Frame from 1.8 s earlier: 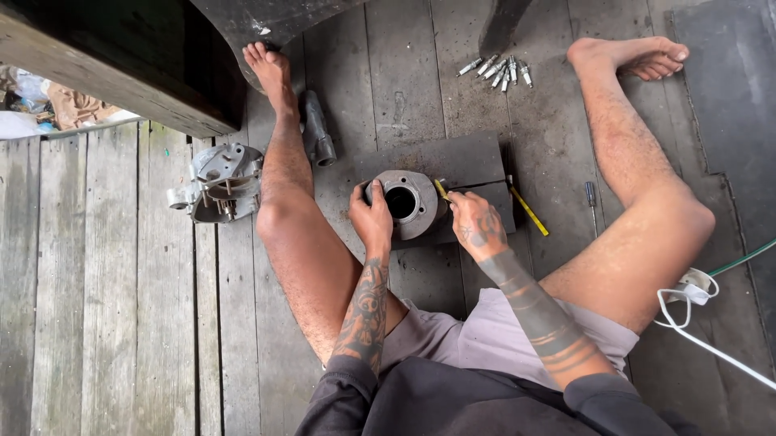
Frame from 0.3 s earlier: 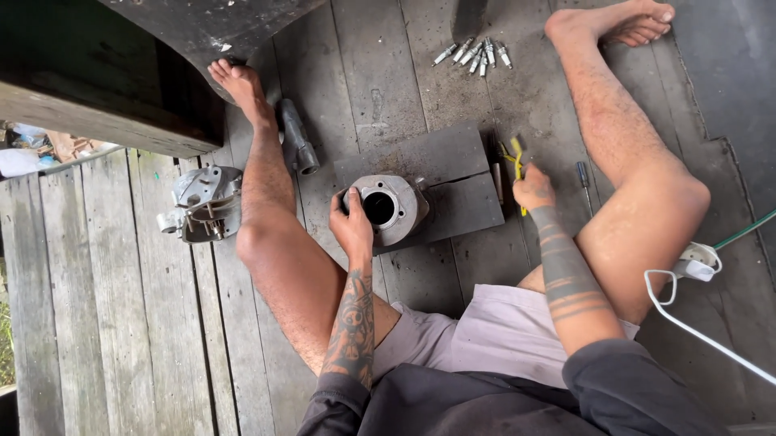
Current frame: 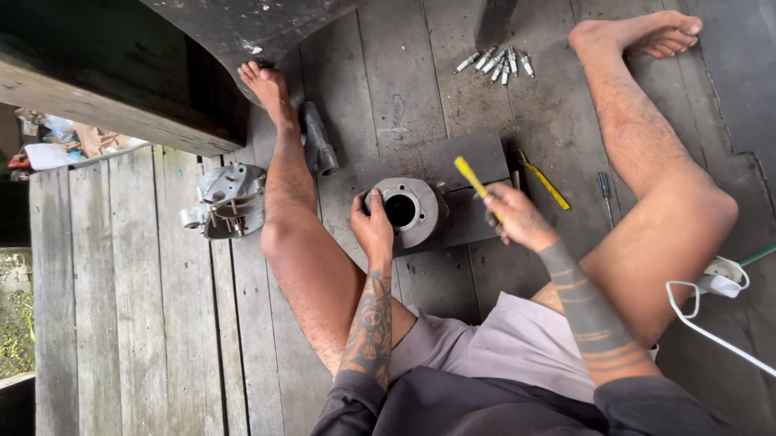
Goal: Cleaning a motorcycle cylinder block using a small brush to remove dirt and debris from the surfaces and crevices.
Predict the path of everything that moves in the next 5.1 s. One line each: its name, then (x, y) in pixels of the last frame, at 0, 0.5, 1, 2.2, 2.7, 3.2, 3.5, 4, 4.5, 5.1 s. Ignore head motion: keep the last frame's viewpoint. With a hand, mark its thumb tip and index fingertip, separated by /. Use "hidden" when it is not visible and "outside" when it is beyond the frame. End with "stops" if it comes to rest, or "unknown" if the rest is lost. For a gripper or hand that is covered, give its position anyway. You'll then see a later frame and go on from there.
small yellow brush: (478, 185) (456, 199) (455, 202) (459, 227) (475, 200) (513, 168) (459, 220) (445, 190) (455, 193) (453, 200)
right hand: (491, 195)/(484, 193) (462, 212)/(463, 205) (464, 216)/(464, 204) (468, 225)/(471, 219) (483, 202)/(483, 196) (514, 176)/(515, 170) (471, 245)/(463, 217) (458, 204)/(450, 184) (465, 208)/(456, 188) (464, 221)/(460, 196)

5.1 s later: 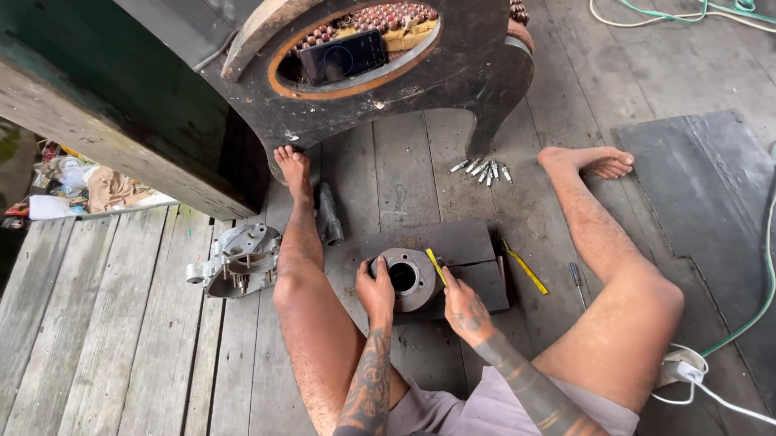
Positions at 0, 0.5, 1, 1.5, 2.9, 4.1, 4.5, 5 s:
small yellow brush: (440, 272) (454, 323) (454, 296) (436, 306) (454, 284) (411, 232) (389, 267) (399, 234)
left hand: (380, 260)/(377, 261) (382, 260)/(377, 261) (379, 261)/(376, 261) (378, 260)/(375, 260) (378, 257)/(373, 257) (398, 300)/(381, 294) stops
right hand: (450, 293)/(446, 270) (468, 334)/(455, 315) (461, 297)/(457, 293) (443, 307)/(439, 302) (465, 279)/(458, 278) (418, 236)/(417, 232) (398, 258)/(397, 255) (402, 240)/(400, 237)

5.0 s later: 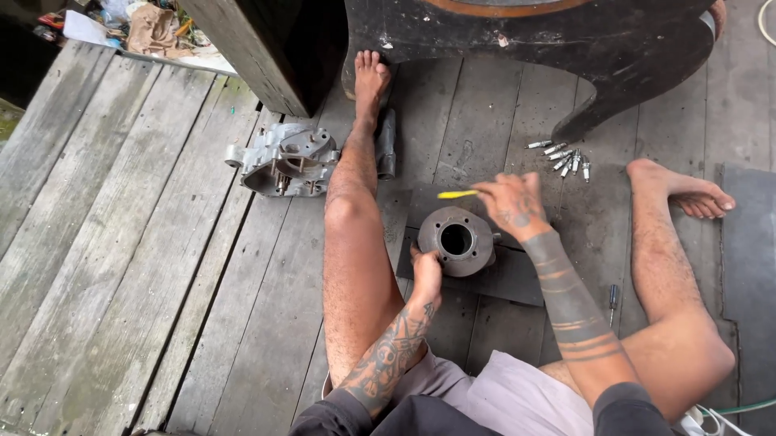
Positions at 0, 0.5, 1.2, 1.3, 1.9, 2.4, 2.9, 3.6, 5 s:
small yellow brush: (470, 193) (452, 223) (480, 208) (467, 218) (446, 242) (453, 228) (467, 214) (463, 244) (495, 265)
left hand: (441, 260)/(416, 246) (434, 252)/(417, 242) (427, 249)/(422, 243) (428, 248)/(422, 242) (394, 235)/(414, 231) (384, 245)/(408, 236) (384, 246)/(407, 237) (384, 247)/(407, 239) (408, 231)/(421, 236)
right hand: (472, 200)/(469, 196) (466, 214)/(461, 212) (482, 215)/(477, 210) (476, 219)/(472, 213) (462, 232)/(456, 227) (465, 229)/(459, 224) (471, 222)/(466, 217) (468, 252)/(463, 248) (513, 264)/(504, 257)

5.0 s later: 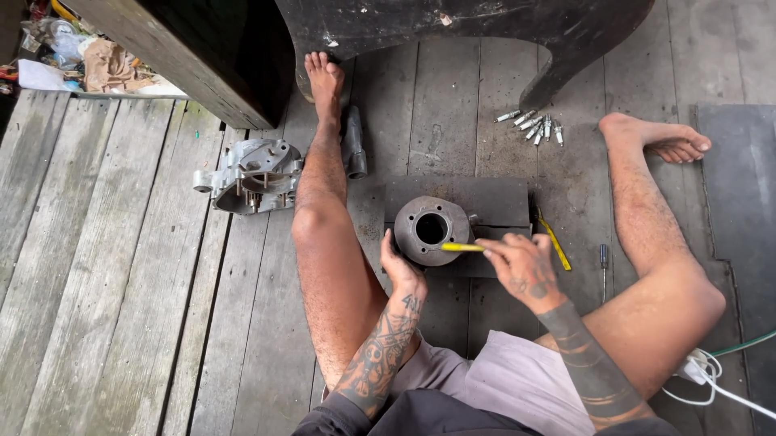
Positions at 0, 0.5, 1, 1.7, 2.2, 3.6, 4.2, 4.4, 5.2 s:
small yellow brush: (477, 248) (479, 231) (465, 221) (445, 210) (430, 216) (445, 199) (433, 229) (444, 211) (430, 239)
left hand: (386, 228)/(401, 230) (391, 227)/(401, 231) (392, 228)/(402, 232) (394, 226)/(403, 230) (392, 225)/(401, 232) (368, 241)/(393, 230) (369, 242)/(393, 232) (369, 241)/(394, 231) (373, 246)/(396, 235)
right hand: (493, 245)/(484, 239) (496, 230)/(488, 224) (480, 222)/(473, 215) (460, 210)/(454, 204) (444, 212)/(438, 207) (447, 211)/(441, 204) (451, 218)/(444, 213) (457, 211)/(449, 208) (444, 229)/(440, 225)

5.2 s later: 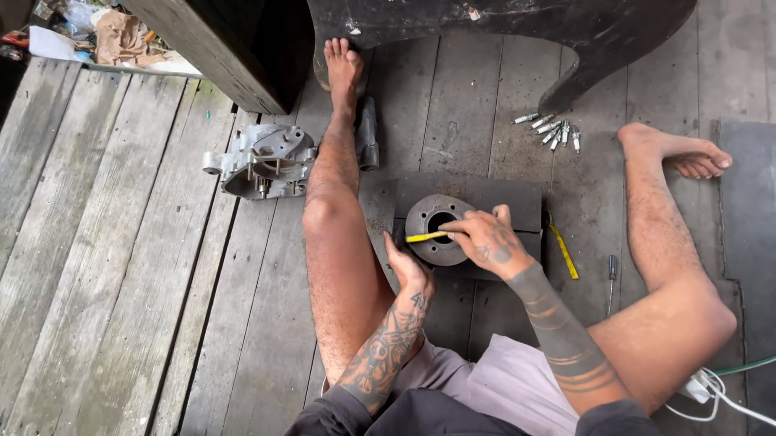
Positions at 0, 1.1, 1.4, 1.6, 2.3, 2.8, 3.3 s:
small yellow brush: (440, 234) (460, 257) (480, 250) (479, 253) (495, 238) (495, 206) (513, 213)
left hand: (381, 237)/(404, 227) (376, 227)/(397, 221) (375, 223)/(395, 221) (375, 225)/(396, 221) (379, 225)/(398, 218) (390, 222)/(402, 220) (423, 204)/(400, 204)
right hand: (456, 225)/(451, 220) (475, 256)/(468, 252) (489, 259)/(480, 252) (490, 260)/(483, 252) (508, 245)/(500, 239) (501, 219)/(495, 212) (508, 217)/(512, 214)

